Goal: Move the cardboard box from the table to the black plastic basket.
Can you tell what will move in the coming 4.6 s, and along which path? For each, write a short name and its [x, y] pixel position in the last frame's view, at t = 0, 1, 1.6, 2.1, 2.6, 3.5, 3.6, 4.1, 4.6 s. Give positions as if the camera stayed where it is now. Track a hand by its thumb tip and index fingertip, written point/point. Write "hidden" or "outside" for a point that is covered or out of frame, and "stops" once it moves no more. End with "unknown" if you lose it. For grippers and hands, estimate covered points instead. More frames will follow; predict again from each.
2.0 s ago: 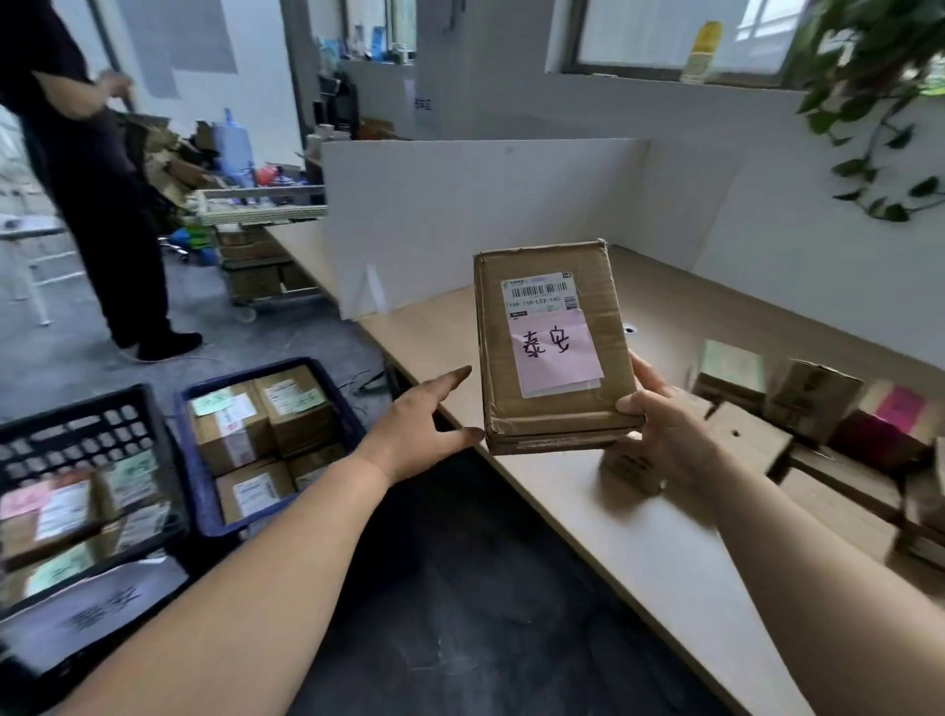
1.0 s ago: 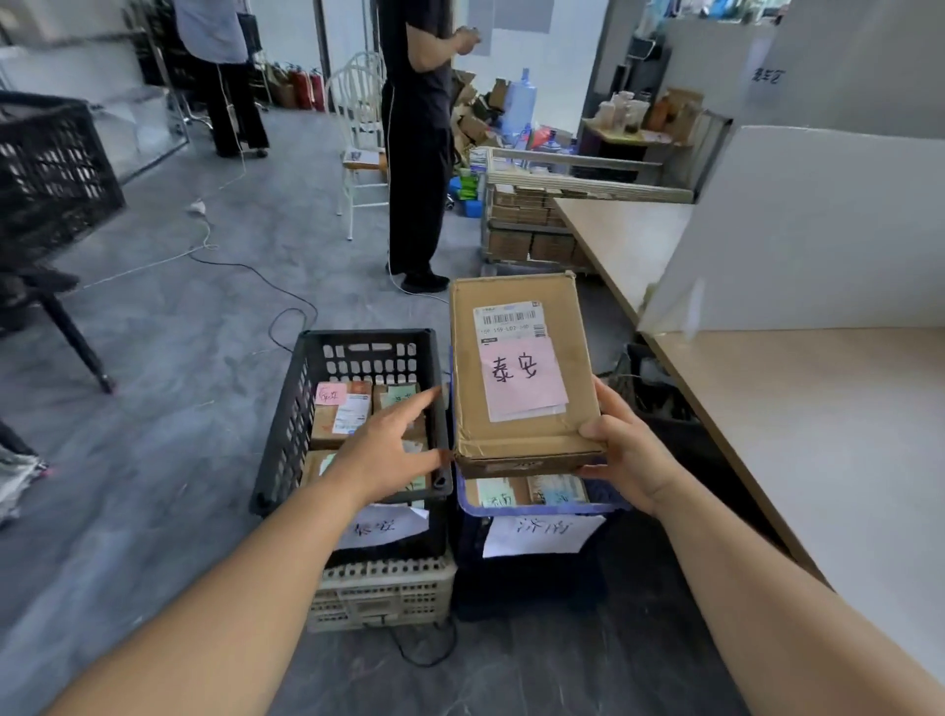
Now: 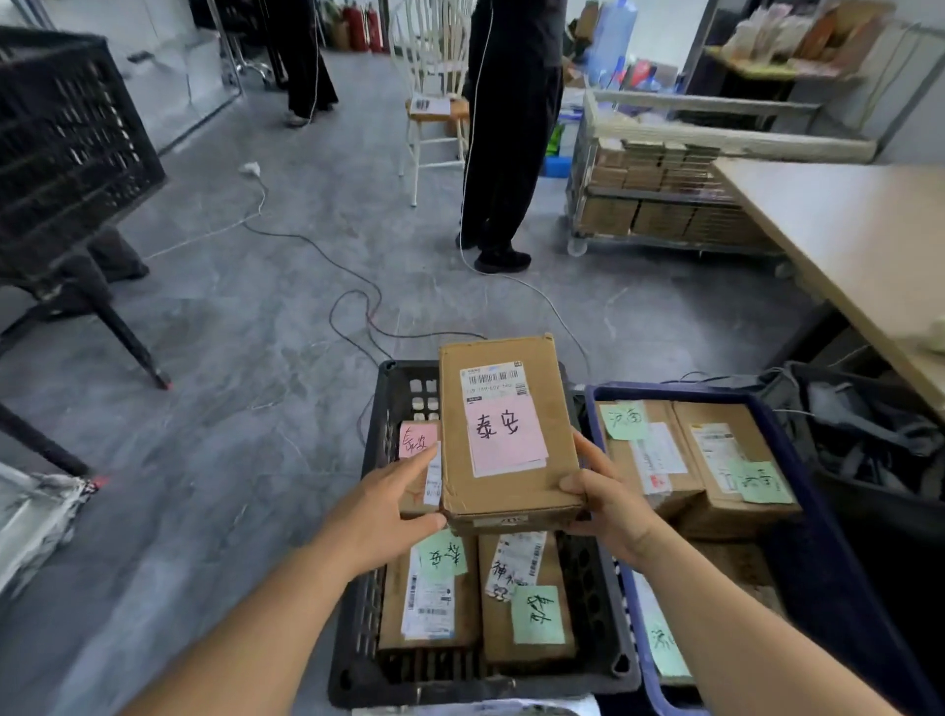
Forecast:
cardboard box with pale pink note: [508, 433] [438, 454] [426, 438] stops
left hand: [446, 517]/[438, 436] [395, 473]/[383, 418] [496, 434]/[488, 390] [873, 529]/[863, 454] outside unknown
right hand: [558, 488]/[556, 428] [449, 463]/[466, 446] [554, 441]/[559, 421] outside unknown

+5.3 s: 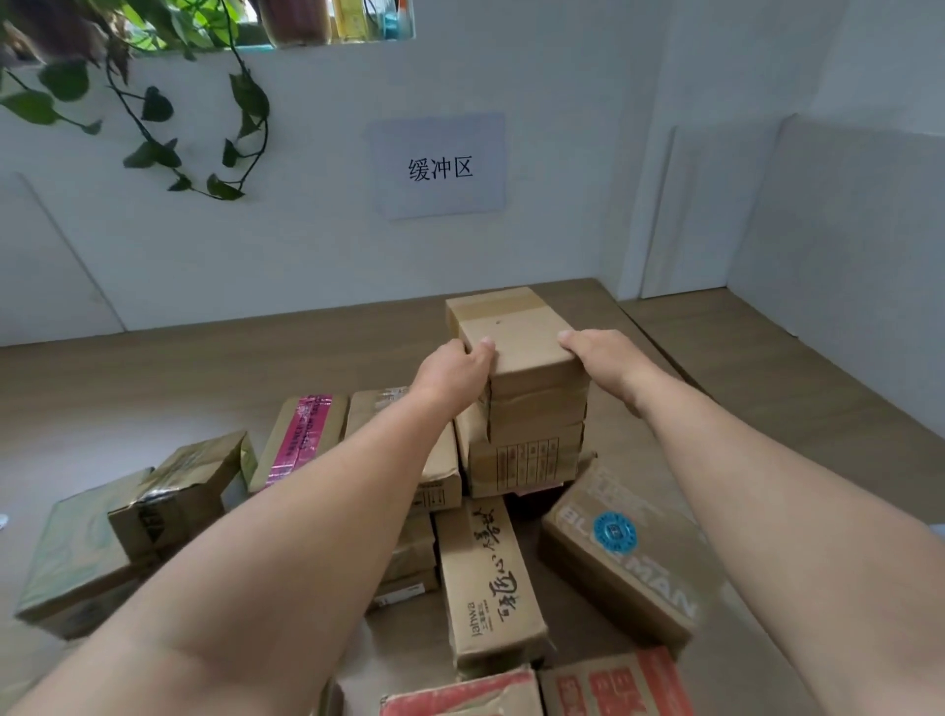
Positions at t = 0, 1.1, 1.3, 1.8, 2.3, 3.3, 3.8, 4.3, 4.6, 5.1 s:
cardboard box with yellow note and 0325 label: [518, 359] [208, 559] outside outside hidden hidden hidden hidden hidden hidden
left hand: [485, 335]/[472, 357] [57, 635]/[110, 541] outside outside unknown
right hand: [561, 332]/[559, 362] [243, 657]/[275, 515] outside/[79, 629] outside unknown

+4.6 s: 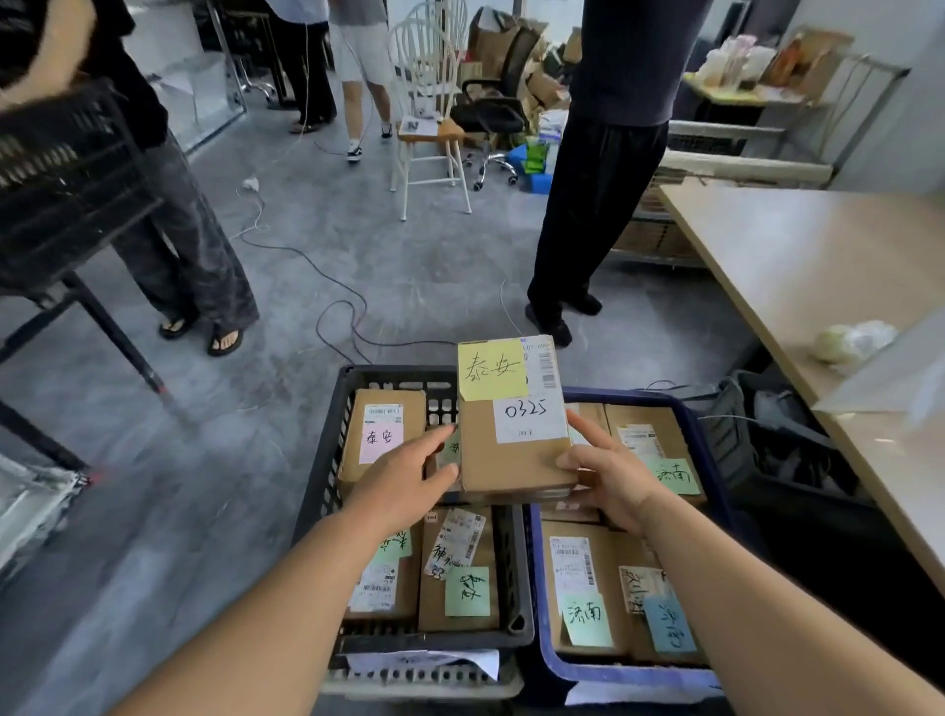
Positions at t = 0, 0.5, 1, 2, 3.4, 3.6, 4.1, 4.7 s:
cardboard box with yellow note and 0325 label: [514, 418] [474, 404] [459, 420] [461, 427] [461, 427] [461, 427] hidden hidden
left hand: [459, 461]/[455, 414] [437, 425]/[432, 398] [429, 441]/[421, 417] [432, 442]/[434, 421] [933, 622]/[912, 546] outside unknown
right hand: [558, 466]/[547, 408] [500, 439]/[505, 396] [475, 435]/[487, 413] [478, 443]/[478, 430] outside outside unknown

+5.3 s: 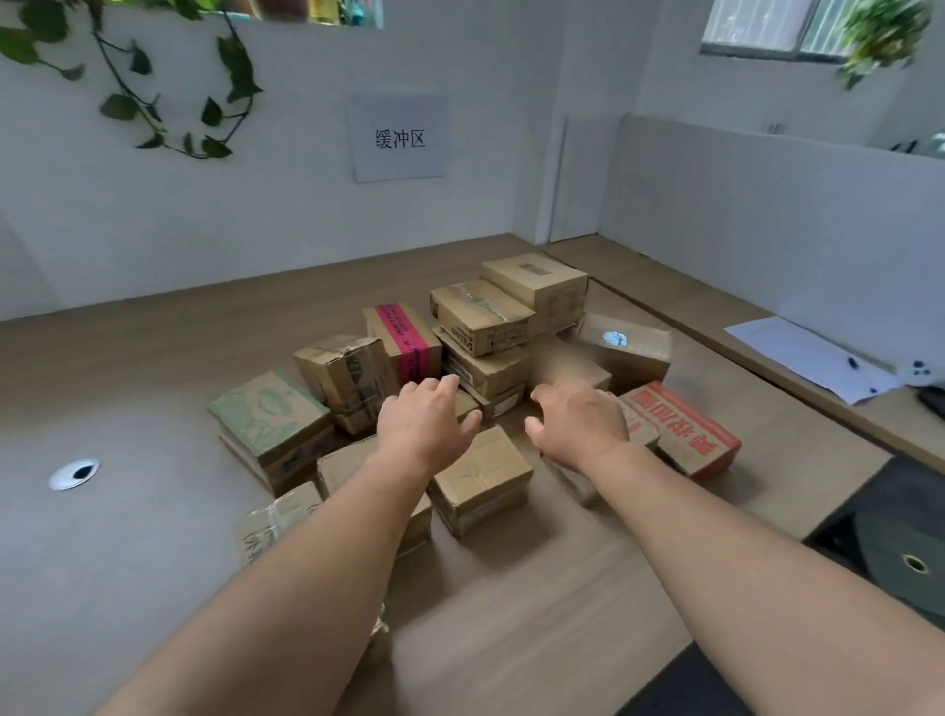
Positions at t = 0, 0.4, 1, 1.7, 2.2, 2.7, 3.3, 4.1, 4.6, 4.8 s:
cardboard box with bright pink note and printed barcode: [537, 291] [537, 291] [540, 283] [573, 271] [601, 322] [581, 367] [554, 421] [415, 547] outside outside
left hand: [479, 401]/[454, 365] [529, 326]/[504, 305] [533, 268]/[512, 270] [557, 285]/[547, 261] [556, 295]/[571, 329] [554, 403]/[530, 352] [494, 485]/[444, 426] [376, 701]/[294, 627] outside unknown
right hand: [526, 407]/[532, 390] [572, 333]/[573, 323] [567, 261]/[573, 268] [610, 283]/[597, 257] [649, 297]/[619, 310] [627, 401]/[602, 345] [613, 468]/[587, 394] [502, 558]/[432, 475] outside outside

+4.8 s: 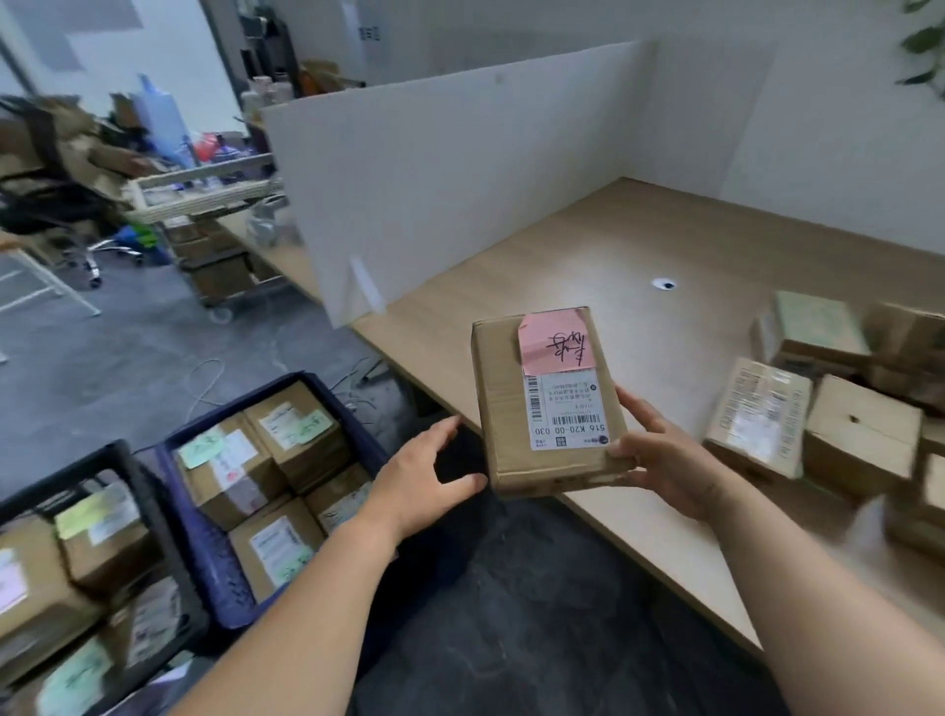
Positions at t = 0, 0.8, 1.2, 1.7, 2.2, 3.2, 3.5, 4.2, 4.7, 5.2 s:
cardboard box with bright pink note and printed barcode: [549, 402] [160, 453] [92, 478] [36, 573] [9, 674] outside outside outside hidden hidden
left hand: [483, 475]/[460, 409] [121, 553]/[83, 497] [56, 577]/[13, 531] outside outside outside [4, 611]/[2, 587] [294, 476]/[295, 438] [601, 502]/[583, 446] [894, 582]/[866, 507]
right hand: [604, 448]/[601, 382] [219, 475]/[215, 416] [150, 486]/[144, 443] [101, 575]/[99, 534] [64, 684]/[67, 634] [74, 635]/[97, 618] [79, 571]/[112, 549] [357, 475]/[389, 455] [678, 520]/[699, 498] outside

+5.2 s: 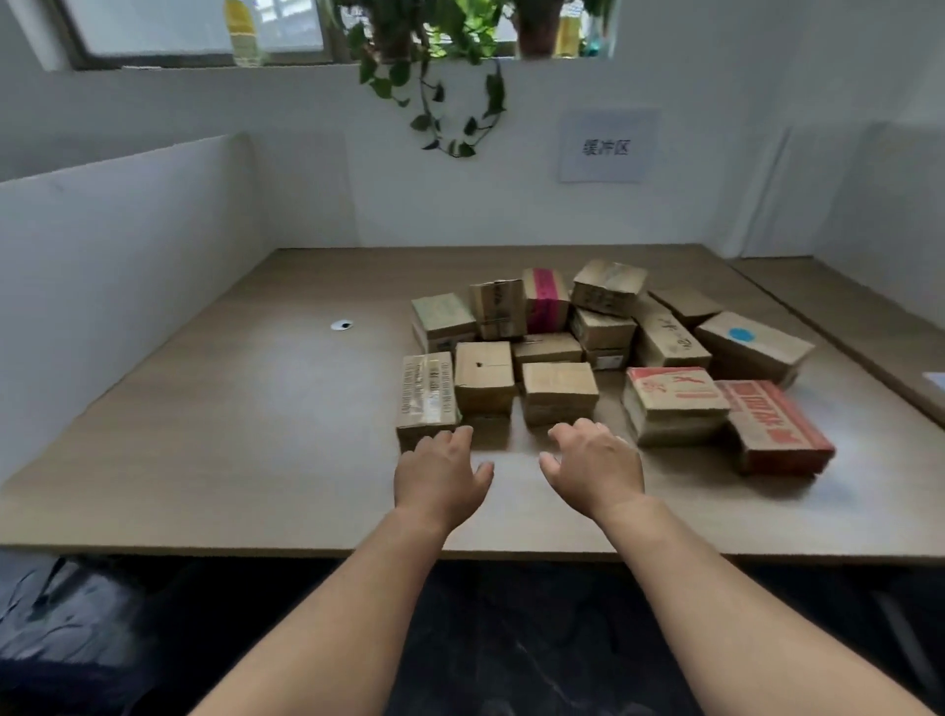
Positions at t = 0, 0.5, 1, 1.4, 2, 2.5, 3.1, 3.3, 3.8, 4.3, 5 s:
taped cardboard box with green note: [608, 286] [608, 286] [608, 286] [608, 286] [609, 277] [619, 297] [592, 315] [588, 322] [564, 341] [460, 374] [147, 551]
left hand: [491, 451]/[468, 416] [605, 360]/[585, 334] [619, 306]/[604, 286] [610, 271]/[591, 250] [592, 284]/[581, 262] [575, 253]/[584, 290] [574, 336]/[561, 292] [573, 342]/[554, 299] [545, 373]/[521, 344] [445, 418]/[411, 385] [107, 680]/[27, 643]
right hand: [544, 443]/[550, 427] [647, 364]/[654, 359] [662, 328]/[669, 325] [646, 280]/[656, 289] [633, 286]/[647, 263] [645, 272]/[640, 292] [628, 346]/[626, 306] [630, 352]/[622, 310] [612, 369]/[595, 327] [515, 393]/[491, 348] [237, 538]/[188, 496]

